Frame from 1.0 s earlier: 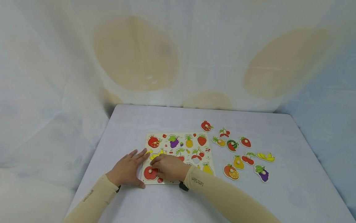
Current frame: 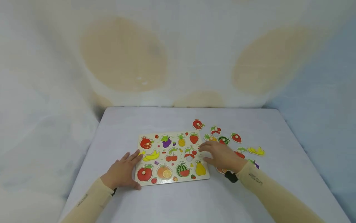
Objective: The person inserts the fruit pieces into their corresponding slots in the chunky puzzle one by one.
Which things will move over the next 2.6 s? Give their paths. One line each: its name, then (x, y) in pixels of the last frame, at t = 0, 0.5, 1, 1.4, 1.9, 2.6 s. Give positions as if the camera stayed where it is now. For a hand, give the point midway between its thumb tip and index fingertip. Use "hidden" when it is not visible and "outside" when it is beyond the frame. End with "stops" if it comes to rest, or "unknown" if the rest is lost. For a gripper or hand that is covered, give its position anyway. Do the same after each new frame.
orange fruit puzzle piece: (222, 170) (224, 168) (223, 168) (222, 168) (218, 165) (199, 163)
right hand: (201, 157) (222, 169) (221, 169) (220, 169) (216, 166) (197, 166)

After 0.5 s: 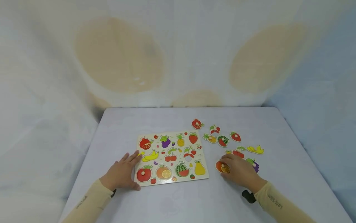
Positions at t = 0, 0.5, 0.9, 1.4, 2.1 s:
orange fruit puzzle piece: (223, 167) (222, 168) (221, 168) (218, 164) (198, 163)
right hand: (221, 169) (221, 169) (219, 169) (215, 166) (196, 166)

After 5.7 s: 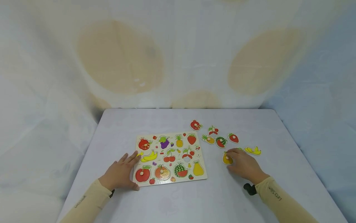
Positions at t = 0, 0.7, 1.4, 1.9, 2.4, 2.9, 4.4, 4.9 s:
yellow pear puzzle piece: (227, 159) (226, 159) (226, 160) (225, 160) (222, 160) (218, 160) (199, 168) (198, 170)
right hand: (228, 161) (226, 162) (225, 163) (224, 163) (222, 164) (218, 164) (197, 172) (197, 173)

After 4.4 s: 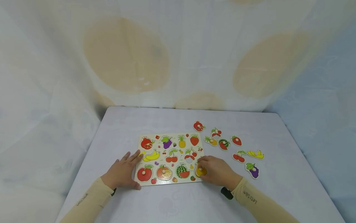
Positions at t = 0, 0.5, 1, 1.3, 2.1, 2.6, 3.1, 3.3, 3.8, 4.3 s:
right hand: (199, 174) (199, 174) (199, 174) (200, 173) (227, 167) (240, 159) stops

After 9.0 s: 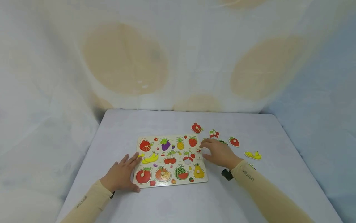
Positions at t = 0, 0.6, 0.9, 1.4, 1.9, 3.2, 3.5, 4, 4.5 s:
purple grapes puzzle piece: (252, 167) (252, 167) (251, 170) (251, 169) (250, 169) (248, 167) (245, 166) (230, 157) (200, 148)
right hand: (202, 153) (245, 166) (248, 172) (249, 173) (248, 172) (246, 170) (243, 168) (229, 159) (198, 149)

